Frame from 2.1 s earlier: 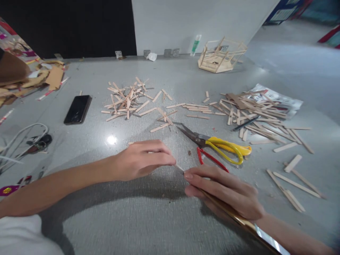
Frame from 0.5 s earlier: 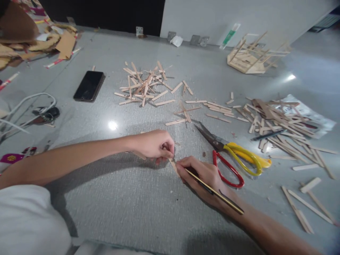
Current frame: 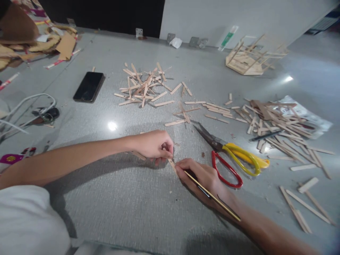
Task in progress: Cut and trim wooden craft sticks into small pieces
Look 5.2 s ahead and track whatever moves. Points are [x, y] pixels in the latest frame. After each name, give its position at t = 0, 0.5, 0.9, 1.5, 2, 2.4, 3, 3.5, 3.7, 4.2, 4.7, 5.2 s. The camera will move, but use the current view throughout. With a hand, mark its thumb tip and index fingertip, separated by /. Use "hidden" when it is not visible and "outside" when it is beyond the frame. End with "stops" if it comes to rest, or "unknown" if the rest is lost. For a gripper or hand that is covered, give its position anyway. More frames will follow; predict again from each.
yellow utility knife: [206, 191] [204, 195] [208, 184] [208, 190] [207, 191] [206, 187] [203, 178] [212, 183] [210, 184] [207, 177] [218, 178] [215, 176]
wooden craft stick: [171, 163] [171, 163] [171, 163] [170, 164] [171, 164] [170, 164] [170, 163] [171, 165] [171, 165] [170, 165] [176, 155] [175, 153]
right hand: [179, 171]/[177, 173] [178, 171]/[175, 176] [177, 170]/[176, 173] [179, 173]/[177, 175] [178, 174]/[175, 174] [177, 172]/[175, 175] [174, 168]/[176, 175] [178, 167]/[181, 174] [176, 169]/[176, 173] [174, 165]/[178, 175] [186, 156]/[188, 166] [184, 155]/[186, 165]

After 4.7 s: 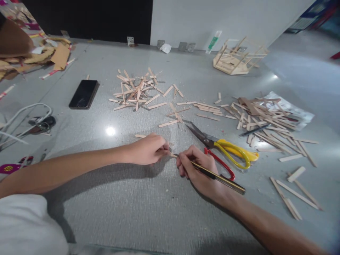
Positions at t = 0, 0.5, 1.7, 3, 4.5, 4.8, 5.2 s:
yellow utility knife: [210, 174] [208, 172] [207, 165] [203, 167] [202, 163] [209, 165] [209, 172]
right hand: [179, 154]/[182, 164] [178, 154]/[180, 164] [177, 151]/[181, 163] [174, 155]/[178, 164] [171, 154]/[177, 163] [177, 152]/[182, 161] [180, 152]/[182, 167]

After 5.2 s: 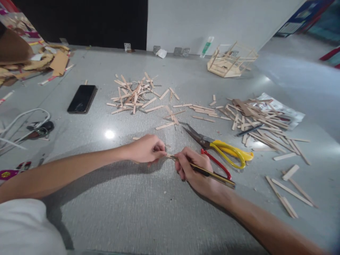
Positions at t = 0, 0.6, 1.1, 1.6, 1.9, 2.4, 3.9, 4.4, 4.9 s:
yellow utility knife: [205, 172] [201, 169] [206, 173] [238, 204] [238, 212] [232, 210] [229, 203] [217, 210] [234, 208]
wooden craft stick: [168, 156] [168, 155] [168, 154] [190, 159] [194, 166] [191, 166] [186, 172] [178, 179] [187, 167]
left hand: [171, 157]/[159, 162] [170, 156]/[158, 162] [170, 154]/[160, 161] [176, 159]/[185, 158] [187, 165]/[195, 164] [184, 165]/[183, 168] [180, 170]/[177, 176] [176, 171]/[172, 175] [177, 145]/[179, 147]
right hand: [177, 153]/[179, 168] [175, 154]/[181, 168] [180, 151]/[178, 160] [200, 167]/[202, 166] [200, 178]/[203, 178] [198, 175]/[200, 175] [193, 172]/[194, 175] [189, 180]/[188, 188] [203, 177]/[202, 182]

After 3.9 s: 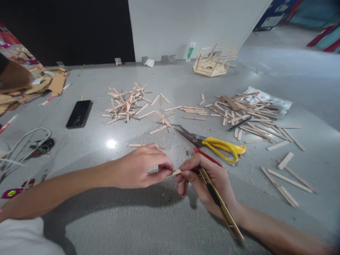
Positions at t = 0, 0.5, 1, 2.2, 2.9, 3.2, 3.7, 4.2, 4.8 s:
yellow utility knife: [217, 197] [207, 205] [220, 201] [231, 207] [209, 183] [202, 174] [195, 172] [190, 160] [188, 166]
wooden craft stick: [176, 172] [170, 179] [177, 167] [175, 165] [163, 167] [161, 168] [161, 168] [160, 172] [160, 171]
left hand: [171, 171]/[169, 177] [168, 172]/[165, 177] [164, 147]/[168, 149] [171, 166]/[170, 174] [162, 161]/[152, 168] [162, 162]/[152, 169] [162, 162]/[153, 168] [160, 164]/[152, 169] [160, 164]/[152, 169]
right hand: [183, 171]/[184, 174] [180, 180]/[179, 187] [193, 175]/[189, 179] [196, 171]/[197, 174] [176, 168]/[174, 168] [168, 166]/[172, 176] [163, 170]/[169, 176] [167, 165]/[165, 167] [166, 169]/[162, 173]

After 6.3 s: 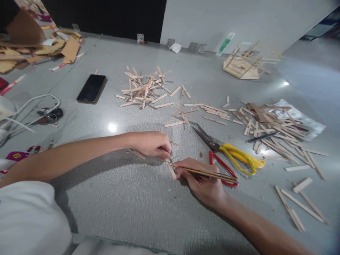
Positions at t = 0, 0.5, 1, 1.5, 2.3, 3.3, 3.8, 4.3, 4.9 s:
yellow utility knife: [206, 174] [204, 170] [202, 182] [207, 172] [204, 175] [220, 173] [226, 182] [219, 182] [228, 185]
wooden craft stick: [171, 166] [170, 166] [170, 166] [170, 166] [169, 166] [188, 156] [193, 164] [193, 160] [194, 161]
left hand: [171, 159]/[160, 162] [170, 158]/[161, 162] [171, 158]/[161, 162] [170, 158]/[159, 160] [170, 158]/[161, 161] [182, 148]/[184, 152] [186, 156]/[190, 162] [189, 161]/[190, 168] [191, 159]/[192, 167]
right hand: [178, 168]/[173, 170] [179, 166]/[173, 170] [176, 173]/[168, 172] [180, 166]/[175, 169] [176, 169]/[174, 174] [200, 154]/[196, 148] [203, 159]/[200, 157] [193, 162]/[194, 158] [203, 161]/[199, 157]

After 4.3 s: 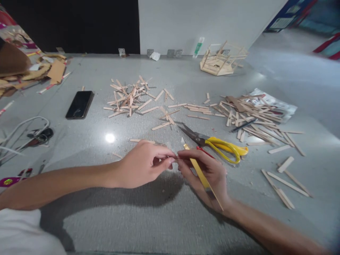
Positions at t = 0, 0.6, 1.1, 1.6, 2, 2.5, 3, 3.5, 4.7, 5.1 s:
yellow utility knife: [202, 176] [209, 176] [195, 179] [198, 174] [201, 169] [187, 167] [187, 166] [186, 167] stops
wooden craft stick: [177, 159] [178, 159] [174, 161] [186, 154] [162, 150] [164, 148] [166, 149] [168, 150] stops
left hand: [173, 160]/[176, 167] [173, 158]/[178, 165] [174, 159]/[174, 170] [174, 148]/[176, 153] [159, 144]/[151, 153] [160, 147]/[151, 155] [161, 148]/[152, 157] [164, 149]/[151, 157] [163, 152]/[153, 161] [162, 151]/[154, 160]
right hand: [178, 161]/[178, 157] [186, 158]/[181, 155] [182, 166]/[174, 160] unknown

